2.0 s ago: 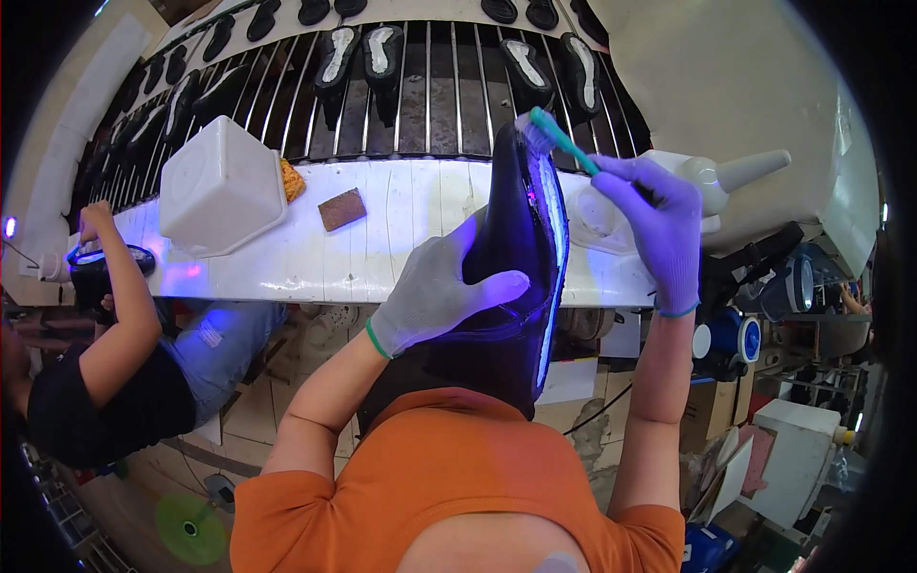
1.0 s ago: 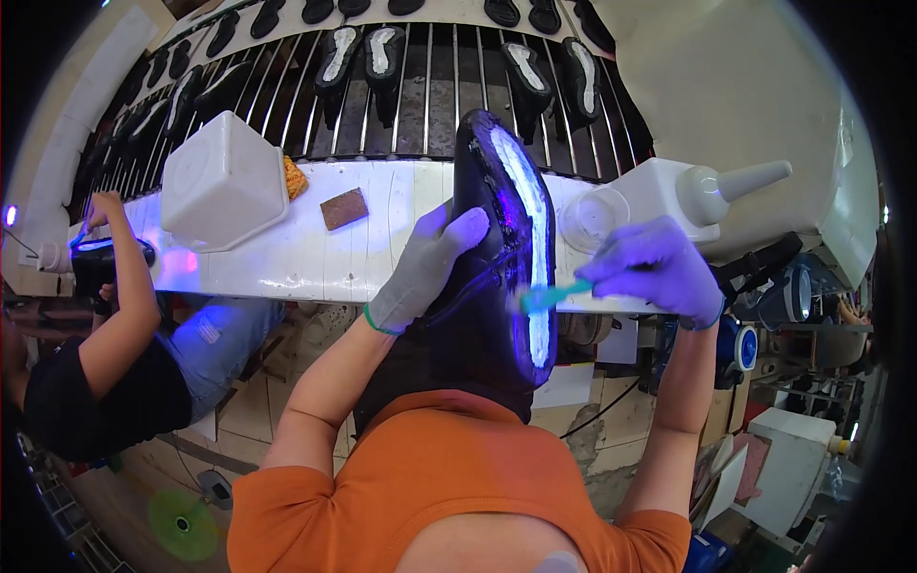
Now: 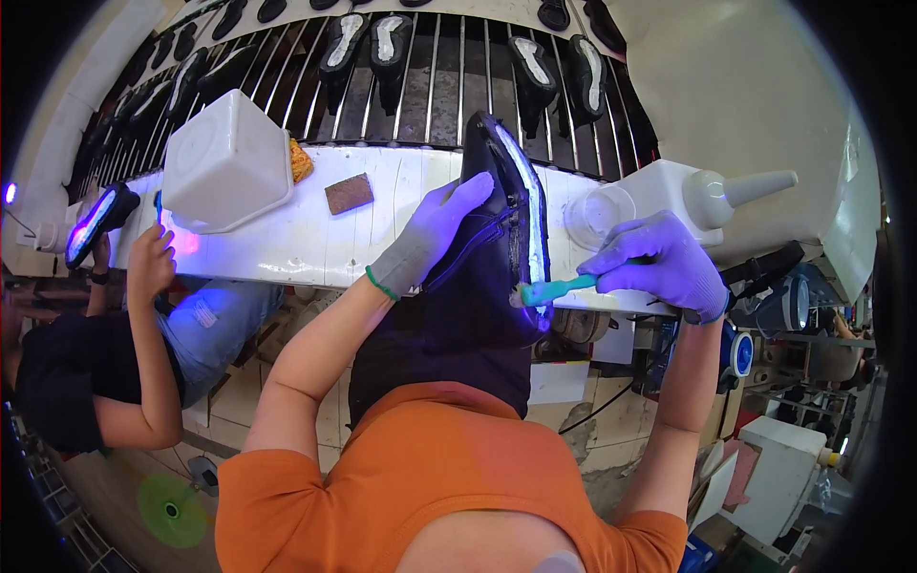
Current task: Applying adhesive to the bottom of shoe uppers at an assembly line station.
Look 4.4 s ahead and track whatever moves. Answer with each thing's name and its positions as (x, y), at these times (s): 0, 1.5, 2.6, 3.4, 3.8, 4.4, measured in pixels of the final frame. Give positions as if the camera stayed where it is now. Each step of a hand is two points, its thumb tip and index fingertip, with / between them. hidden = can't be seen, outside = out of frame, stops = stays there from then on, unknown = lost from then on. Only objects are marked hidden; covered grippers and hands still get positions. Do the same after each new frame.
black ankle boot upper: (499, 244) (498, 325) (464, 206) (444, 104) (419, 81) (419, 81)
green toothbrush: (566, 286) (576, 295) (659, 183) (620, 248) stops
left hand: (483, 176)/(504, 196) (576, 331)/(567, 338) (464, 293)/(451, 189) (457, 141)/(444, 88) (444, 120)/(412, 87) (447, 352)/(459, 338)
right hand: (601, 292)/(589, 267) (603, 288)/(582, 266) (657, 212)/(649, 199) (683, 274)/(696, 261) (588, 327)/(561, 328) (536, 348)/(514, 349)

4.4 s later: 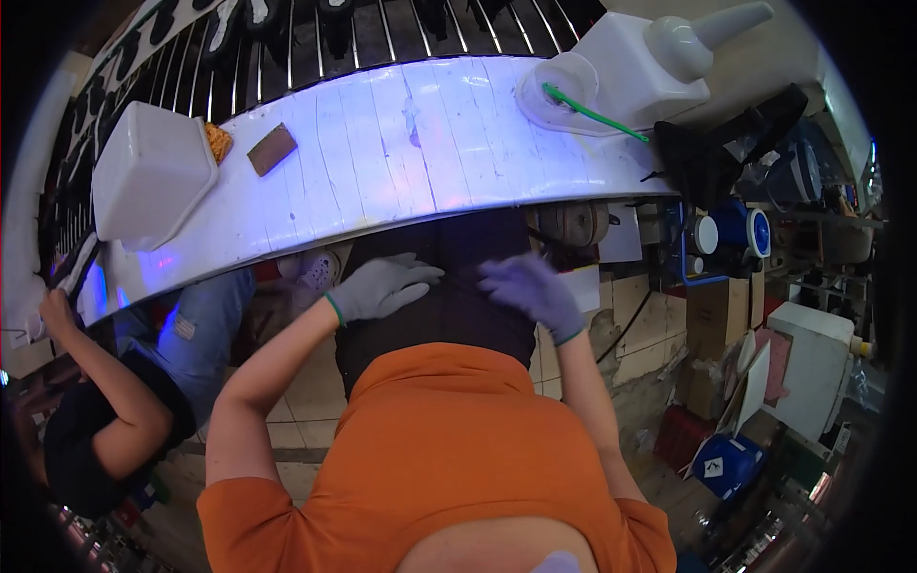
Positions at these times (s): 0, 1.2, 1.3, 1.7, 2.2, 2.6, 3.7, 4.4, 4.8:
left hand: (427, 285)/(440, 267) (453, 263)/(436, 232) (457, 265)/(444, 253) (390, 300)/(398, 266) (407, 228)/(397, 212) (419, 295)/(426, 259) (329, 317)/(327, 303) (542, 374)/(561, 285) (401, 557)/(433, 543)
right hand: (529, 258)/(505, 264) (467, 189)/(471, 167) (454, 197)/(456, 179) (459, 254)/(461, 224) (430, 274)/(438, 232) (532, 258)/(537, 239) (507, 219)/(481, 228) (476, 232)/(491, 216) (451, 245)/(462, 215)

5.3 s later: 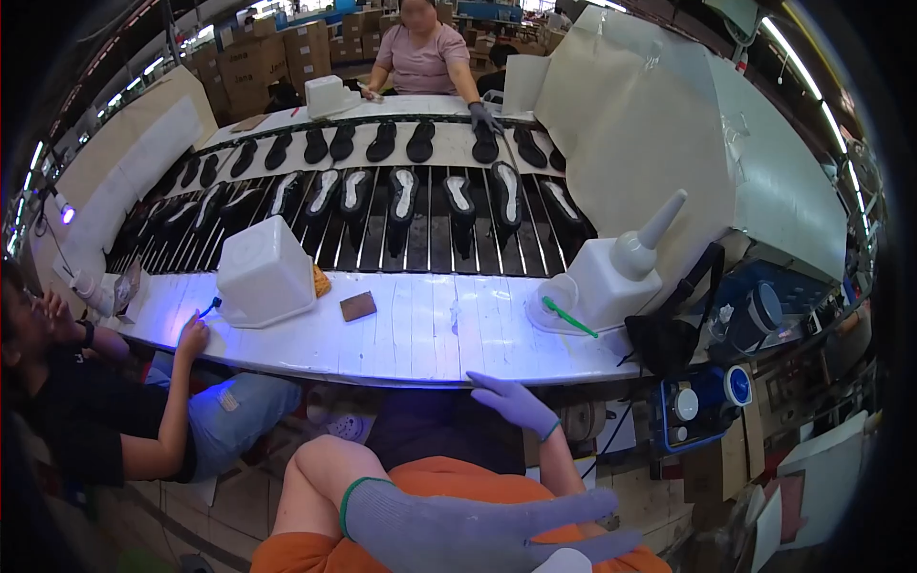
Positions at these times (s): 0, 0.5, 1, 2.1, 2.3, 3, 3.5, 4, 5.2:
black ankle boot upper: (506, 198) (506, 198) (512, 200) (409, 312) (431, 326) (449, 341) (467, 348) (466, 341) (468, 337)
green toothbrush: (569, 318) (569, 318) (569, 318) (564, 306) (565, 308) (569, 306) (500, 329) (495, 344) (516, 303)
left hand: (414, 474)/(600, 523) (498, 407)/(519, 353) (432, 296)/(438, 286) (444, 336)/(431, 308) (459, 348)/(451, 312) (471, 376)/(453, 329) (499, 378)/(453, 345) (492, 368)/(451, 343) (496, 372)/(459, 339)
right hand: (475, 394)/(473, 376) (489, 271)/(514, 248) (496, 231)/(536, 218) (566, 326)/(580, 322) (571, 326)/(581, 326) (582, 323)/(571, 326) (523, 358)/(517, 340) (518, 367)/(516, 353) (535, 326)/(538, 328)

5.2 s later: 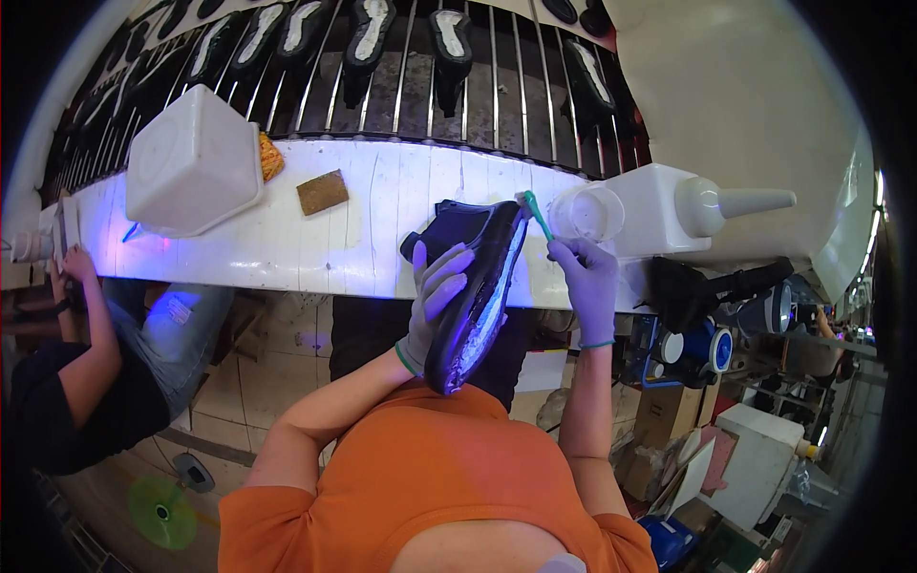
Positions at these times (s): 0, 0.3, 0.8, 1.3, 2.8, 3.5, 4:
black ankle boot upper: (476, 289) (473, 288) (468, 288) (477, 285) (491, 213) (400, 201) (387, 228)
green toothbrush: (542, 223) (520, 279) (526, 268) (516, 321) (527, 230) (593, 239) (593, 250)
left hand: (499, 312)/(459, 280) (494, 301)/(458, 273) (496, 296)/(465, 260) (495, 324)/(509, 237) (451, 259)/(507, 212) (354, 178)/(390, 166) (346, 193)/(414, 207)
right hand: (554, 246)/(554, 244) (539, 302)/(536, 296) (542, 299)/(542, 284) (539, 342)/(544, 306) (574, 229)/(572, 210) (596, 259)/(602, 257) (603, 258)/(587, 255)

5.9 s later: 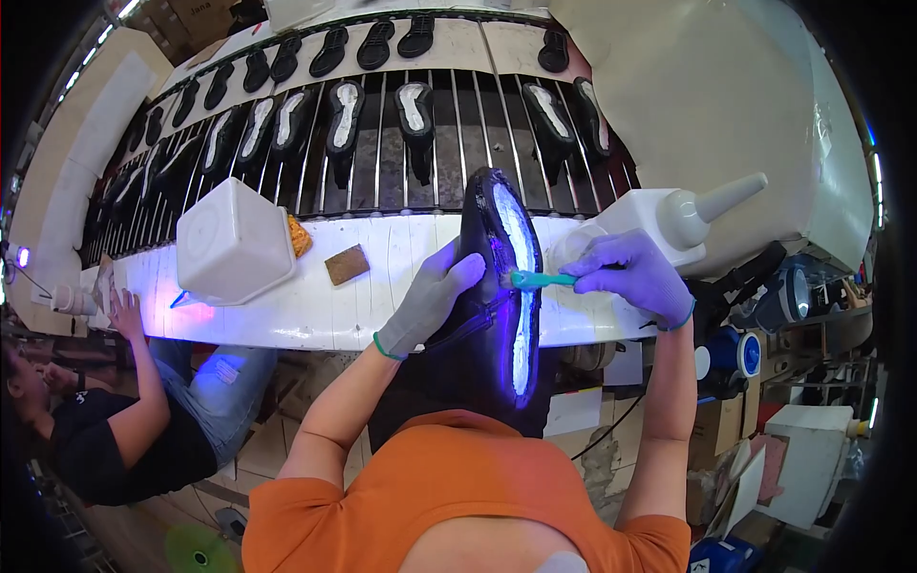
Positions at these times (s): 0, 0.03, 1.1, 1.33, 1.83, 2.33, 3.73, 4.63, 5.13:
black ankle boot upper: (494, 291) (494, 292) (484, 279) (489, 279) (485, 294) (486, 347) (487, 345) (466, 387) (447, 310)
green toothbrush: (552, 279) (550, 285) (540, 324) (541, 265) (544, 330) (539, 336) (532, 315) (525, 342) (592, 289)
left hand: (483, 255)/(495, 251) (481, 254)/(493, 251) (462, 230)/(478, 234) (469, 234)/(484, 239) (475, 235)/(497, 257) (507, 286)/(529, 300) (512, 313)/(535, 311) (524, 384)/(516, 394) (399, 267)/(442, 263)
right hand: (579, 289)/(569, 268) (578, 293)/(569, 272) (575, 323)/(563, 305) (573, 282)/(565, 265) (575, 335)/(562, 313) (564, 334)/(548, 316) (559, 315)/(545, 294) (554, 332)/(530, 317) (591, 307)/(575, 305)

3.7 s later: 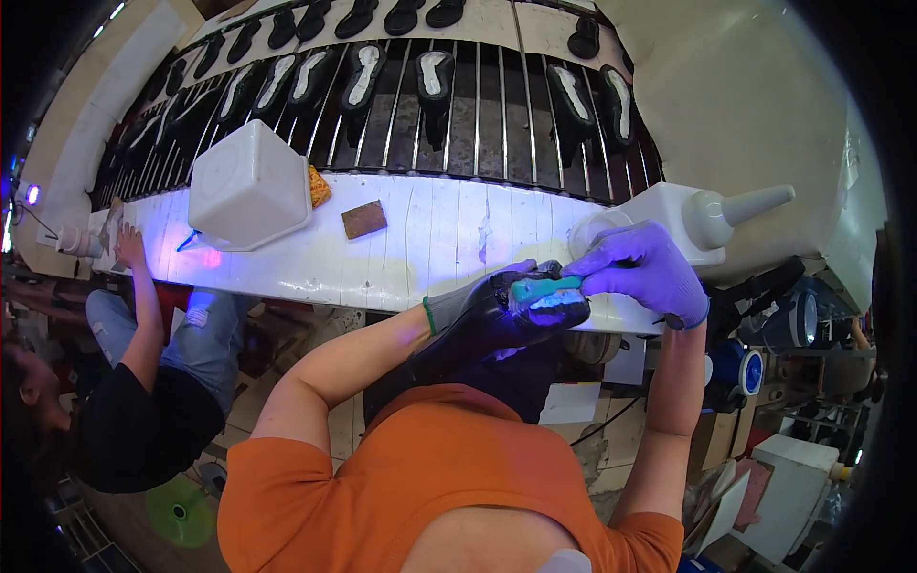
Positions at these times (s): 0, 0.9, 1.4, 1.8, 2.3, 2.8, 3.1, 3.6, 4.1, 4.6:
black ankle boot upper: (502, 315) (476, 353) (462, 277) (441, 246) (453, 254) (455, 291) (461, 261) (438, 271) (444, 270) (448, 271)
green toothbrush: (555, 285) (544, 312) (613, 272) (617, 300) (581, 271) (542, 279) (573, 288) (545, 253) (522, 256) (493, 287)
left hand: (531, 285)/(554, 286) (538, 357)/(527, 368) (418, 227)/(462, 229) (391, 195)/(434, 192) (431, 183)/(461, 196) (461, 215)/(484, 238) (449, 190)/(472, 207) (445, 288)/(417, 249) (450, 294)/(420, 255) (455, 289)/(427, 250)
right hand: (582, 289)/(570, 265) (575, 306)/(553, 287) (611, 291)/(594, 286) (616, 316)/(596, 302) (598, 278)/(591, 250) (574, 282)/(565, 259) (596, 284)/(586, 264) (552, 281)/(551, 268) (526, 280)/(530, 267) (506, 309)/(505, 292)

